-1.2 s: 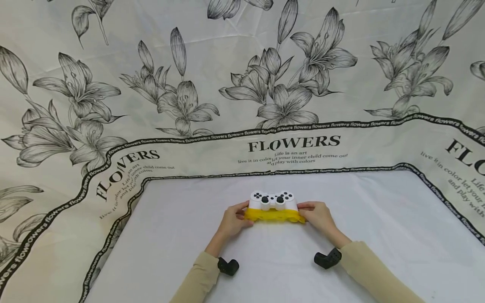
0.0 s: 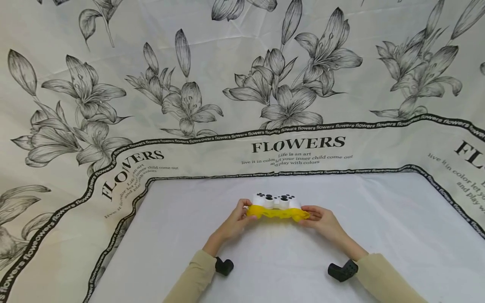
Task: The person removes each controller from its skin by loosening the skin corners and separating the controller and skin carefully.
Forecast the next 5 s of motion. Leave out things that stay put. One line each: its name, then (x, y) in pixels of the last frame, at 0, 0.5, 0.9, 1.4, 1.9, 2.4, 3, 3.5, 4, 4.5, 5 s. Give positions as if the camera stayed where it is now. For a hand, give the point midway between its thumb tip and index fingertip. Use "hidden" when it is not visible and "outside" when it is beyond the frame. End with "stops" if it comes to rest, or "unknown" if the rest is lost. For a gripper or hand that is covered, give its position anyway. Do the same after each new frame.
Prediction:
white game controller: (276, 201) (275, 203) (275, 203) (269, 206) (264, 203) (264, 206) (264, 205) (263, 206) (265, 206) (259, 208) (258, 210)
yellow silicone controller skin: (277, 213) (277, 212) (276, 213) (271, 219) (266, 212) (266, 217) (266, 217) (264, 218) (266, 218) (262, 220) (260, 224)
left hand: (261, 210) (262, 212) (260, 212) (254, 218) (250, 213) (251, 216) (251, 217) (249, 217) (250, 217) (245, 222) (243, 226)
right hand: (307, 213) (308, 213) (306, 215) (300, 220) (297, 213) (296, 219) (296, 219) (294, 220) (295, 222) (292, 220) (290, 224)

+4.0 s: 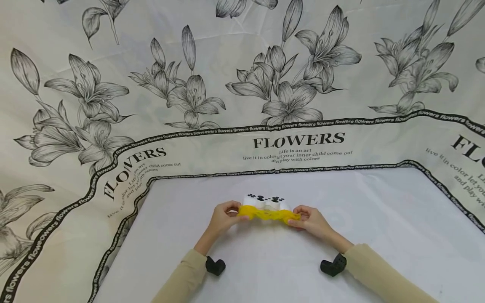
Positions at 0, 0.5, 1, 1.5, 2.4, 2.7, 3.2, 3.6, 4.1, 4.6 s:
white game controller: (267, 203) (261, 205) (260, 208) (259, 208) (260, 208) (259, 204) (256, 203) (253, 203) stops
yellow silicone controller skin: (268, 215) (264, 217) (263, 221) (262, 224) (261, 226) (260, 226) (255, 228) (248, 230) (249, 229) (244, 229)
left hand: (253, 214) (247, 219) (245, 223) (245, 225) (247, 225) (249, 223) (245, 222) (240, 219) (238, 220) (236, 217)
right hand: (296, 218) (293, 216) (292, 220) (291, 223) (287, 228) (283, 231) (276, 235) (269, 239) (270, 235) (264, 233)

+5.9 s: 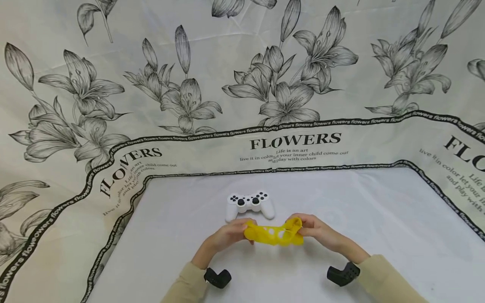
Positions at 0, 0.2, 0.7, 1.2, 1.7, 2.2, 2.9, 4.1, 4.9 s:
yellow silicone controller skin: (274, 234) (276, 232) (278, 229) (276, 222) (275, 222) (275, 226) (276, 215) (283, 208) (287, 208)
left hand: (262, 229) (264, 224) (267, 223) (265, 217) (269, 212) (269, 221) (264, 206) (265, 208) (271, 203)
right hand: (297, 227) (301, 227) (303, 225) (301, 219) (299, 218) (296, 220) (302, 209) (311, 201) (314, 204)

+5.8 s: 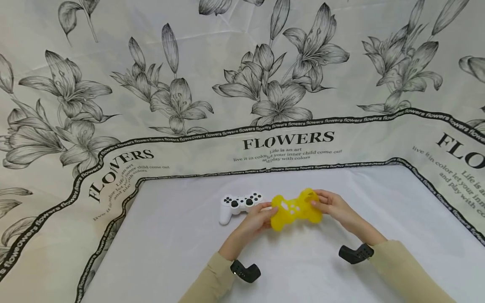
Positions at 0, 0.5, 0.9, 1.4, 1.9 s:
yellow silicone controller skin: (296, 209) (296, 199) (301, 199) (306, 203) (309, 204)
left hand: (283, 205) (278, 197) (285, 194) (292, 198) (293, 200)
right hand: (316, 196) (321, 191) (327, 194) (335, 204) (339, 209)

